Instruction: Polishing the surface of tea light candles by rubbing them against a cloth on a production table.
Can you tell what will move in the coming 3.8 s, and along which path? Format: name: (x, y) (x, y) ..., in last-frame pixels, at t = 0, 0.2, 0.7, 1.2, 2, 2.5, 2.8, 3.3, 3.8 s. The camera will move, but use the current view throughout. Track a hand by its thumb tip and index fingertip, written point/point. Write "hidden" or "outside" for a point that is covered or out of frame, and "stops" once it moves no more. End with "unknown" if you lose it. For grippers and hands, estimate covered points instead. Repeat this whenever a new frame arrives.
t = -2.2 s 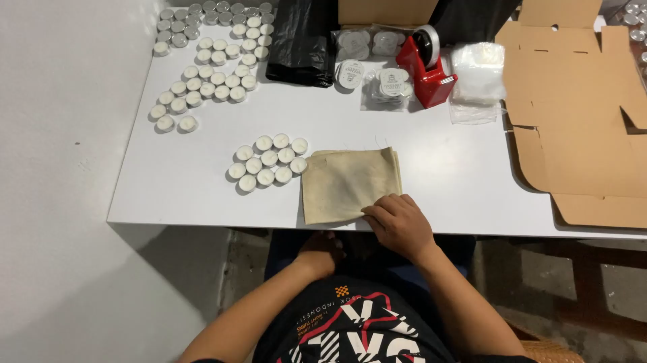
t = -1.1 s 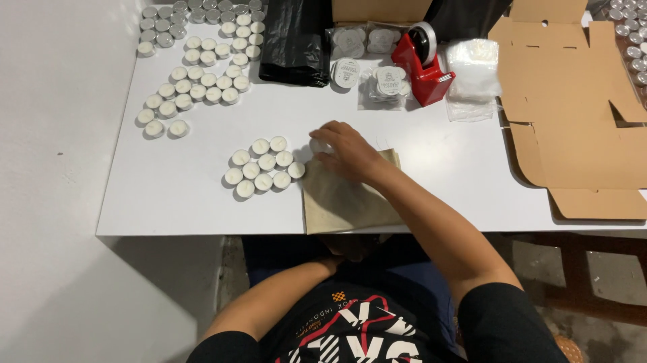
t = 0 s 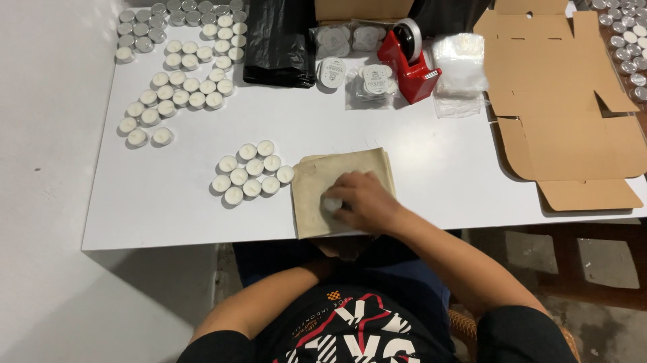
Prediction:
white tea light candle: (333, 203) (355, 163) (337, 202) (360, 173) (345, 208) (361, 182) (362, 178) (355, 190) (343, 206)
left hand: (347, 249)/(341, 253) (346, 248)/(341, 253) (292, 218)/(287, 208) (295, 219)/(310, 221) (346, 230)/(329, 185) (345, 234)/(327, 185) (346, 233)/(326, 185) (345, 234)/(326, 184) (340, 234)/(327, 184)
right hand: (334, 215)/(327, 197) (358, 176)/(355, 160) (336, 214)/(332, 195) (358, 184)/(357, 167) (342, 222)/(337, 201) (357, 194)/(357, 176) (359, 192)/(357, 173) (355, 204)/(349, 183) (342, 221)/(339, 201)

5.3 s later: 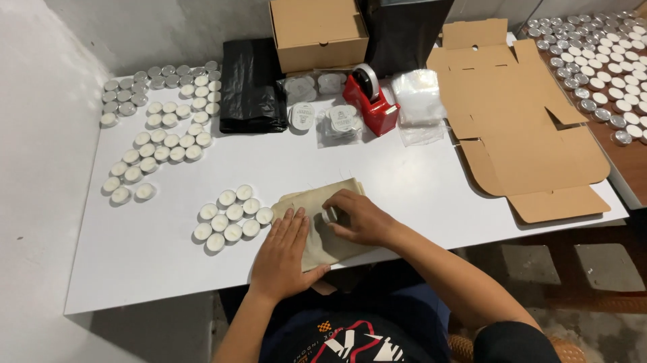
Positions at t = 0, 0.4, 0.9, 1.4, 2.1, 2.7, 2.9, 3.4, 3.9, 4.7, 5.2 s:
white tea light candle: (331, 214) (329, 221) (331, 231) (324, 212) (324, 211) (323, 213) (324, 224) stops
right hand: (331, 226)/(324, 209) (326, 230)/(328, 213) (326, 242)/(320, 225) (324, 224)/(321, 204) (324, 222)/(322, 202) (321, 221)/(321, 206) (318, 232)/(321, 218) (320, 233)/(324, 220) (315, 238)/(322, 221) (323, 223)/(319, 217) (323, 226)/(319, 220)

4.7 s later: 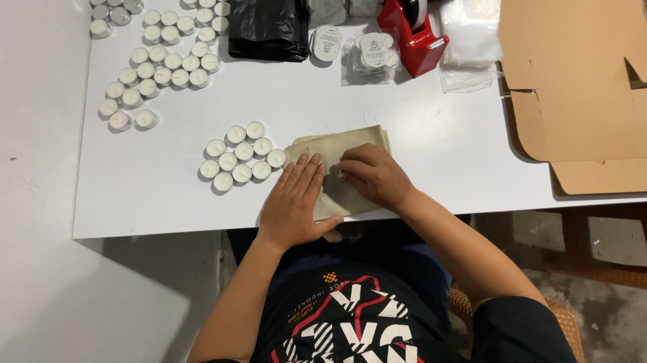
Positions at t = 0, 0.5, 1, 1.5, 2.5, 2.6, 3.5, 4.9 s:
white tea light candle: (343, 174) (342, 174) (343, 176) (342, 183) (355, 153) (336, 176) hidden (483, 102)
right hand: (341, 172)/(338, 166) (341, 176)/(337, 169) (336, 180)/(335, 165) (337, 191)/(335, 175) (351, 154)/(349, 140) (333, 184)/(332, 173) (352, 158)/(351, 147) (481, 110)/(482, 97)

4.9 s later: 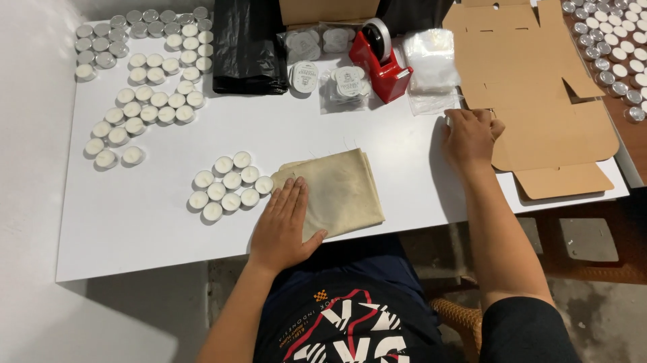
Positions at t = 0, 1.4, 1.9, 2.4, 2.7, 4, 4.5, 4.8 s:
white tea light candle: (264, 186) (262, 183) (264, 185) (305, 194) (331, 199) (348, 167) (324, 202) (320, 210)
left hand: (327, 233)/(305, 186) (262, 197)/(260, 184) (268, 192)/(266, 185) (330, 199)/(334, 178) (339, 216)/(318, 171) (335, 230)/(309, 167) stops
right hand: (448, 127)/(447, 115) (266, 193)/(262, 171) (344, 204)/(349, 169) (343, 201)/(345, 167) (340, 203)/(341, 169) (343, 167)/(340, 154) (326, 208)/(320, 194) (322, 218)/(316, 203)

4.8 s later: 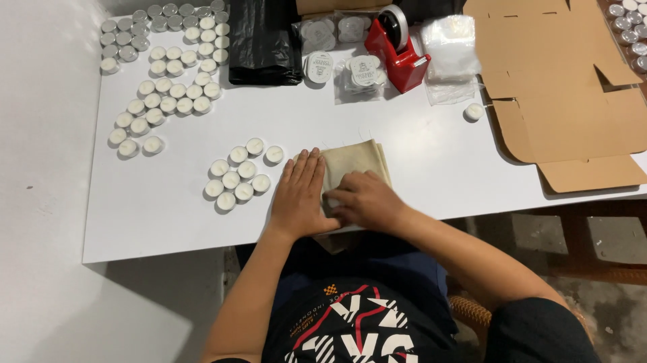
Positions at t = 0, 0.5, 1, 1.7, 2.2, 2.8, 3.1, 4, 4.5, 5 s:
white tea light candle: (333, 202) (402, 189) hidden hidden (362, 166) (345, 181) (342, 180) (335, 190) (352, 154) (353, 155)
left hand: (342, 222)/(322, 158) (321, 242)/(322, 215) (317, 235)/(315, 228) (346, 199)/(333, 169) (345, 207)/(328, 168) (340, 212)/(325, 169) (340, 215)/(323, 169) (336, 216)/(323, 169) (345, 212)/(322, 170) (342, 214)/(322, 170)
right hand: (334, 210)/(328, 194) (409, 186)/(394, 188) (380, 224)/(389, 224) (372, 176)/(357, 157) (362, 178)/(358, 163) (347, 191)/(339, 175) (343, 187)/(337, 172) (340, 197)/(329, 186) (356, 161)/(348, 146) (357, 165)/(351, 151)

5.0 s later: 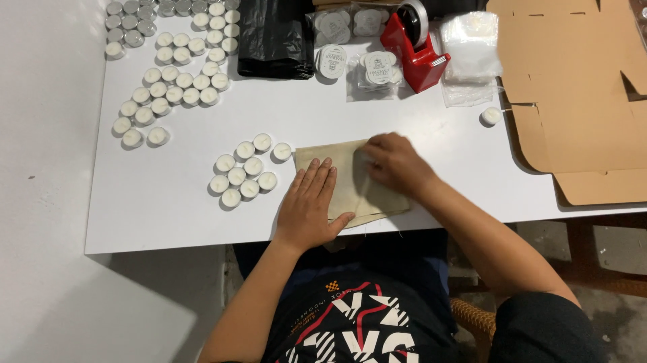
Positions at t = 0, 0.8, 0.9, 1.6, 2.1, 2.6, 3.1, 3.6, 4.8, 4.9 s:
white tea light candle: (366, 155) (366, 156) (356, 170) (353, 169) (355, 161) (353, 168) stops
right hand: (369, 164)/(363, 150) (367, 166)/(359, 148) (356, 178)/(351, 163) (349, 179)/(350, 161) (351, 168)/(350, 152) (349, 176)/(352, 160) (348, 177)/(353, 163) (352, 172)/(354, 153) (348, 177)/(353, 166) (351, 176)/(353, 163)

